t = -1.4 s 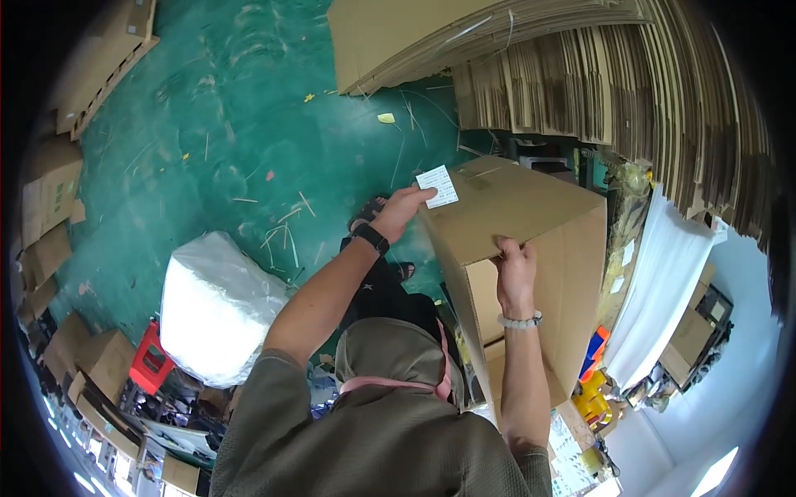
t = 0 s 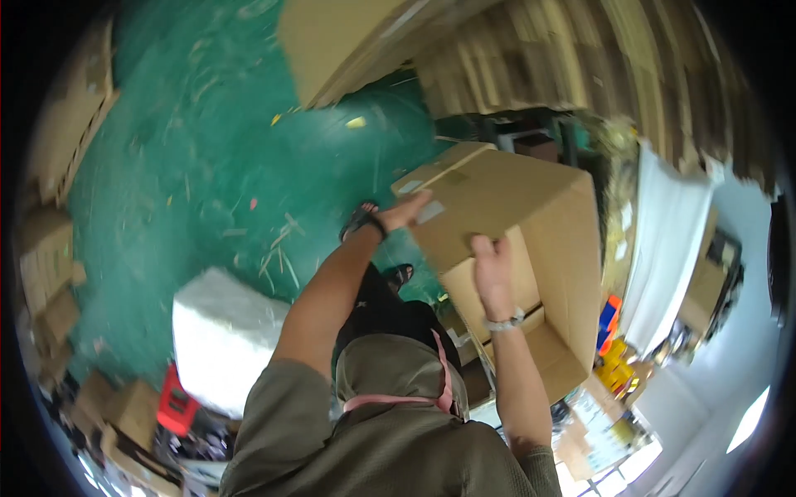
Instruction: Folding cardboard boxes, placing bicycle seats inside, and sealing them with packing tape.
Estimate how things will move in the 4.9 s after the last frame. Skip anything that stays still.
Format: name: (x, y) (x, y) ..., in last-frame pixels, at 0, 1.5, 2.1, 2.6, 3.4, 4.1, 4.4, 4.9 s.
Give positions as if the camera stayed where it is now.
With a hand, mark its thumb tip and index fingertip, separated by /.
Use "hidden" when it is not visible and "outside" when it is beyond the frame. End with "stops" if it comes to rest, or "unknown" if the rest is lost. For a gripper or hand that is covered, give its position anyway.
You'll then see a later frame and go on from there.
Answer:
black bicycle seat in clear bag: hidden (479, 467) (470, 451) (492, 425) (491, 426) (542, 463) (549, 318) (430, 199)
black bicycle seat in clear bag: hidden (454, 476) (454, 476) (453, 472) (450, 448) (412, 442) (514, 447) (500, 288)
left hand: (404, 192)/(405, 191) (471, 453)/(481, 455) (468, 442)/(471, 445) (489, 421)/(497, 420) (489, 423)/(497, 422) (534, 466)/(550, 453) (554, 333)/(566, 307) (457, 196)/(445, 169)
right hand: (458, 232)/(455, 223) (445, 434)/(438, 430) (446, 456)/(442, 455) (457, 473)/(450, 479) (464, 443)/(462, 444) (429, 436)/(426, 439) (531, 449)/(531, 445) (510, 275)/(516, 273)

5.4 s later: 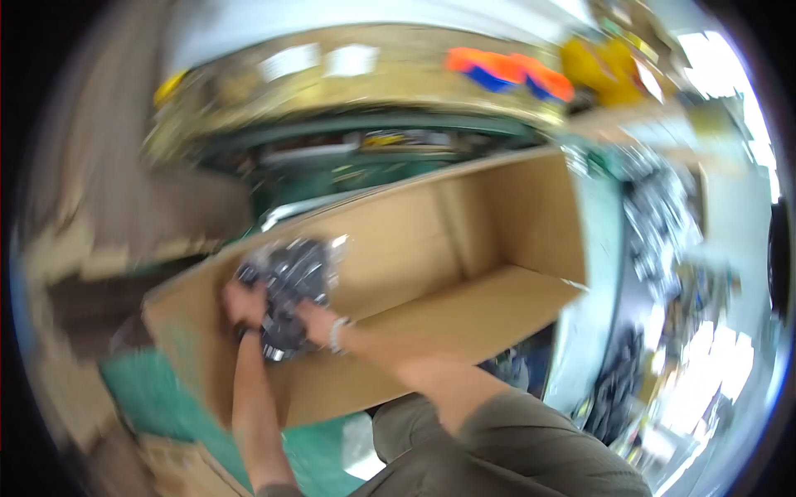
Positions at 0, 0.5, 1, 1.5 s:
black bicycle seat in clear bag: (298, 292) (287, 275) stops
left hand: (249, 287)/(224, 279) (292, 290)/(285, 266) (421, 406)/(423, 396) (284, 450)/(287, 450)
right hand: (300, 335)/(296, 322) (396, 396)/(401, 380) (411, 432)/(408, 420) (300, 469)/(297, 455)

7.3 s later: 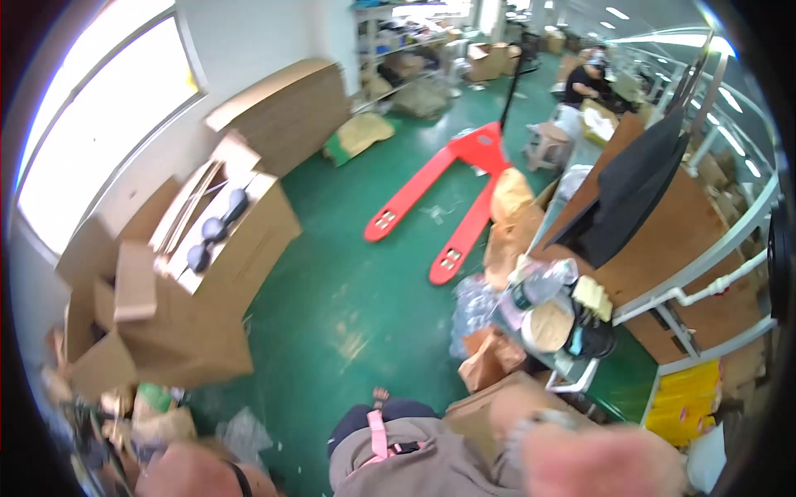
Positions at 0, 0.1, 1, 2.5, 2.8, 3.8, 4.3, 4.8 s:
left hand: outside (243, 333)/(244, 323) (402, 167)/(398, 170) (505, 118)/(504, 121) (521, 119)/(519, 122) (523, 131)/(519, 134) (515, 131)/(512, 134) (571, 120)/(569, 123)
right hand: outside (487, 342)/(497, 319) (488, 157)/(488, 162) (584, 131)/(592, 133) (585, 132)/(592, 134) (596, 140)/(599, 142) stops

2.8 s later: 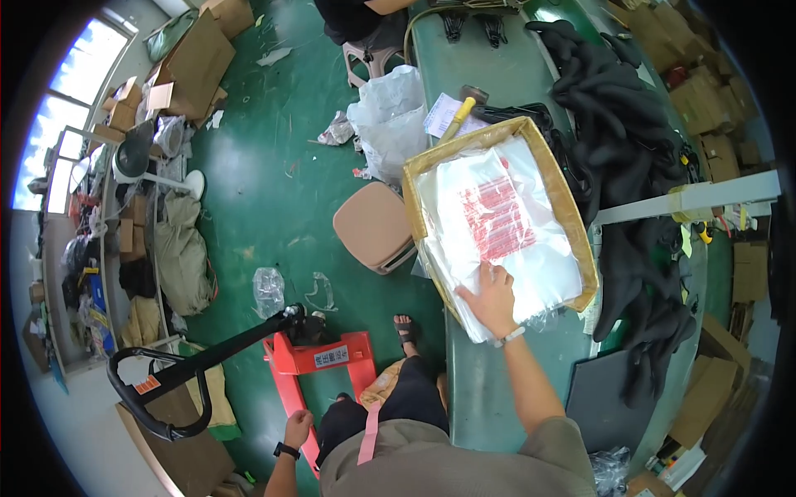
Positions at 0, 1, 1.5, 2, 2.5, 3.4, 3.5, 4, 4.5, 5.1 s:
bundle of clear plastic bags: (498, 232) (512, 222) (513, 224) (513, 233) (501, 285) outside outside outside outside outside
left hand: (309, 415)/(311, 416) (334, 435)/(334, 433) (324, 433)/(325, 431) (403, 366)/(401, 352) (498, 332)/(494, 303) outside outside outside outside outside
right hand: (461, 293)/(489, 263) (505, 265)/(517, 260) (502, 264)/(517, 257) (506, 277)/(516, 268) (523, 327)/(524, 301) outside outside outside outside outside

